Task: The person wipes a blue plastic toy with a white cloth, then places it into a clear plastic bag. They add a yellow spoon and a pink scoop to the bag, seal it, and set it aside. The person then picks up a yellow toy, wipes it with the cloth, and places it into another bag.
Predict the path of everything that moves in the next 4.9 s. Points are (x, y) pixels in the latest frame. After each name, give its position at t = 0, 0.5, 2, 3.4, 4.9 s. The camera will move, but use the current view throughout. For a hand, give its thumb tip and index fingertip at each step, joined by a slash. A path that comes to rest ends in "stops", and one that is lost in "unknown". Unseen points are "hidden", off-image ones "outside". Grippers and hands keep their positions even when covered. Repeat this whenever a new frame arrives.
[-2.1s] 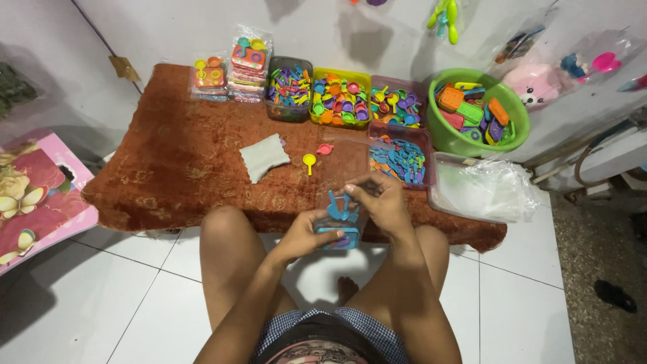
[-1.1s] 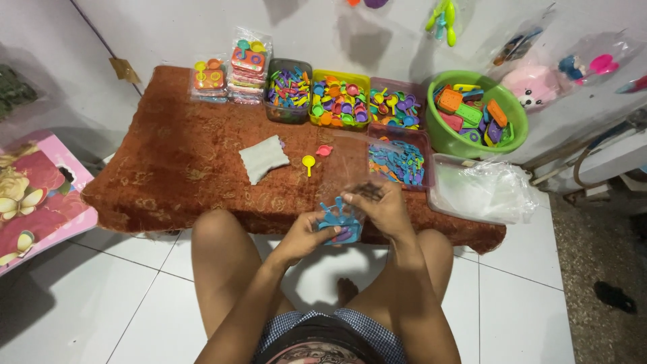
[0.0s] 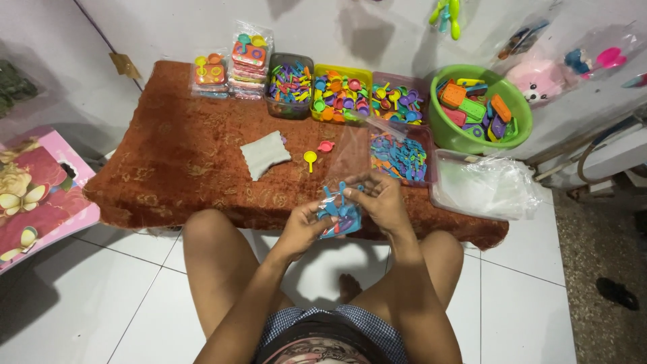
clear plastic bag: (353, 177) (350, 182) (349, 180) (348, 199) (336, 214)
blue toy stove: (341, 221) (341, 226) (343, 226) (345, 239) (334, 237)
blue toy cutlery: (336, 199) (334, 204) (341, 211) hidden hidden
left hand: (343, 222)/(345, 209) (337, 223)/(338, 208) (345, 234)/(344, 214) (330, 213)/(342, 218) (333, 231)/(332, 219)
right hand: (343, 192)/(347, 178) (346, 188)/(350, 184) (334, 202)/(338, 187) (348, 210)/(353, 197) (355, 200)/(353, 196)

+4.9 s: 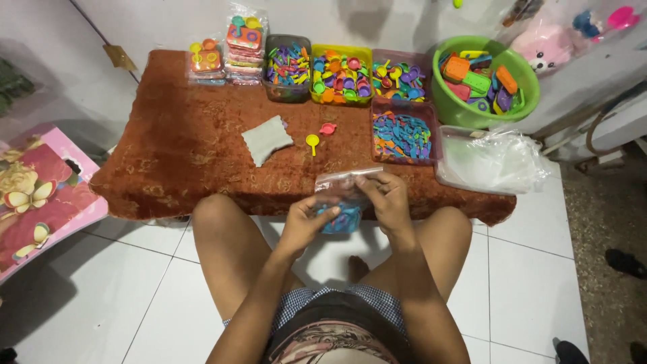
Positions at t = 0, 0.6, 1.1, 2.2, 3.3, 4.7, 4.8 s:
clear plastic bag: (342, 196) (305, 171) (287, 186) (326, 191) (338, 196) stops
blue toy stove: (341, 219) (323, 222) (310, 223) (328, 242) stops
yellow toy spoon: (312, 142) (312, 142) (312, 143) (335, 123) (349, 147) (357, 148) (362, 143)
left hand: (340, 213)/(338, 201) (331, 199)/(297, 170) (284, 188)/(291, 178) (321, 199)/(339, 191) (332, 204)/(350, 198) (336, 210)/(347, 204) (338, 211)/(348, 206)
right hand: (360, 181)/(358, 177) (296, 193)/(292, 192) (317, 153)/(315, 147) (333, 137)/(338, 118) (347, 160)/(352, 145) (357, 151)/(363, 136) (363, 143)/(368, 130)

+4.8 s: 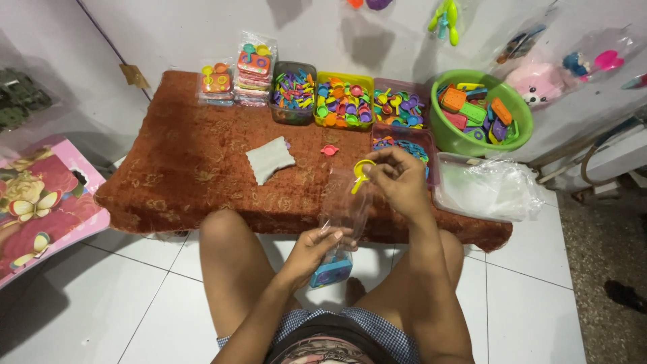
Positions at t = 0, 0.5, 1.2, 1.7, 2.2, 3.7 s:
clear plastic bag: (343, 218) (347, 222) (345, 222) (346, 219) (349, 215) (324, 196)
blue toy stove: (331, 271) (332, 271) (335, 268) (338, 266) (344, 251) (329, 238)
yellow toy spoon: (364, 171) (376, 161) (357, 195) (351, 202) (358, 197) (322, 219)
left hand: (339, 236)/(349, 230) (342, 236)/(351, 229) (342, 233)/(351, 221) (342, 228)/(349, 216) (350, 251)/(355, 226) (317, 221)/(323, 219)
right hand: (365, 170)/(370, 158) (383, 155)/(386, 146) (359, 192)/(361, 184) (353, 198)/(356, 176) (356, 181)/(357, 176) (341, 229)/(343, 219)

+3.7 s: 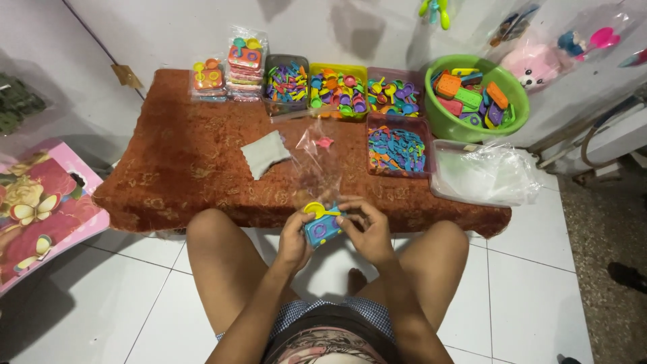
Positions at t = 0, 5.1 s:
clear plastic bag: (317, 187) (260, 173)
blue toy stove: (323, 229) (298, 208)
yellow toy spoon: (316, 210) (296, 189)
left hand: (311, 212)/(318, 210) (287, 191)/(284, 192)
right hand: (335, 219)/(337, 209) (403, 135)/(401, 127)

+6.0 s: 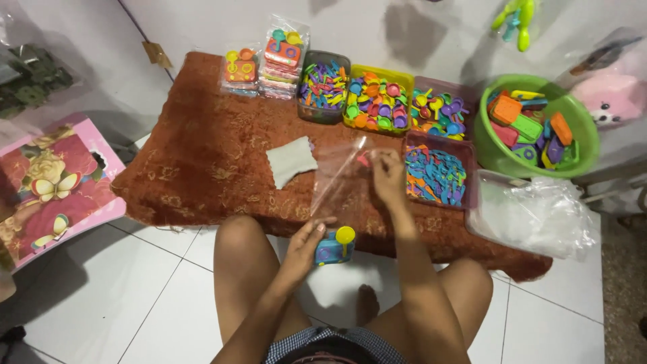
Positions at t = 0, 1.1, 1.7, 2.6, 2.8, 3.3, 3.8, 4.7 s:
clear plastic bag: (335, 202) (376, 213) (377, 226) (376, 231) (376, 233) (378, 229) (380, 217) (381, 226)
blue toy stove: (332, 250) (357, 247) (358, 254) (361, 256) (363, 255) (362, 257) (363, 247) (369, 274)
yellow toy spoon: (346, 237) (374, 245) (375, 252) (381, 246) (384, 249) (385, 250) (384, 245) (387, 263)
pink toy scoop: (364, 159) (422, 178) (402, 188) (402, 198) (398, 204) (388, 223) (391, 229) (377, 246)
left hand: (322, 226)/(334, 219) (372, 209)/(369, 199) (371, 209)/(370, 201) (352, 194)/(374, 202) (362, 204)/(371, 202) (366, 194)/(374, 193) (362, 213)/(366, 187) (372, 268)/(372, 242)
right hand: (372, 156)/(367, 161) (407, 197)/(414, 178) (395, 210)/(398, 205) (404, 208)/(409, 214) (401, 214)/(407, 220) (391, 216)/(416, 178) (389, 223)/(394, 214) (380, 238)/(383, 228)

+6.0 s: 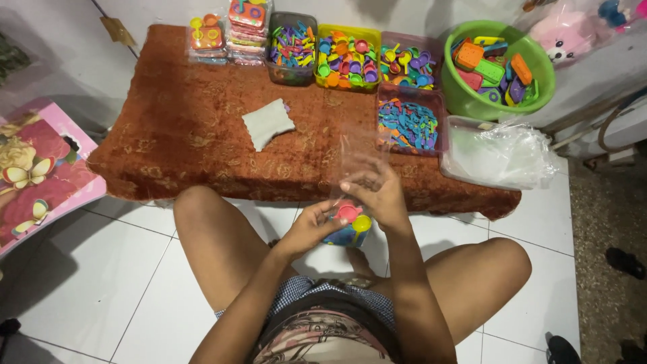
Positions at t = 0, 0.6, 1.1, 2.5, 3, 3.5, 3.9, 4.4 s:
clear plastic bag: (356, 190) (348, 177) (346, 165) (354, 173) (356, 190) (313, 147) (182, 17) (198, 18)
blue toy stove: (345, 235) (345, 223) (343, 214) (351, 189) (358, 207) (316, 163) (186, 30) (200, 25)
yellow toy spoon: (362, 224) (357, 210) (358, 202) (361, 185) (369, 187) (326, 139) (190, 5) (206, 10)
pink toy scoop: (347, 212) (337, 201) (337, 195) (344, 180) (349, 185) (307, 140) (168, 5) (189, 5)
left hand: (347, 224)/(350, 204) (349, 215)/(346, 195) (333, 190)/(343, 181) (336, 177)/(332, 172) (340, 199)/(331, 173) (303, 162)/(293, 146) (169, 26)/(159, 22) (184, 20)/(176, 14)
right hand: (345, 186)/(358, 158) (351, 196)/(354, 188) (365, 186)/(364, 186) (374, 183)/(379, 180) (375, 175)/(386, 151) (343, 159)/(355, 139) (328, 143)/(339, 136) (326, 146)/(335, 131)

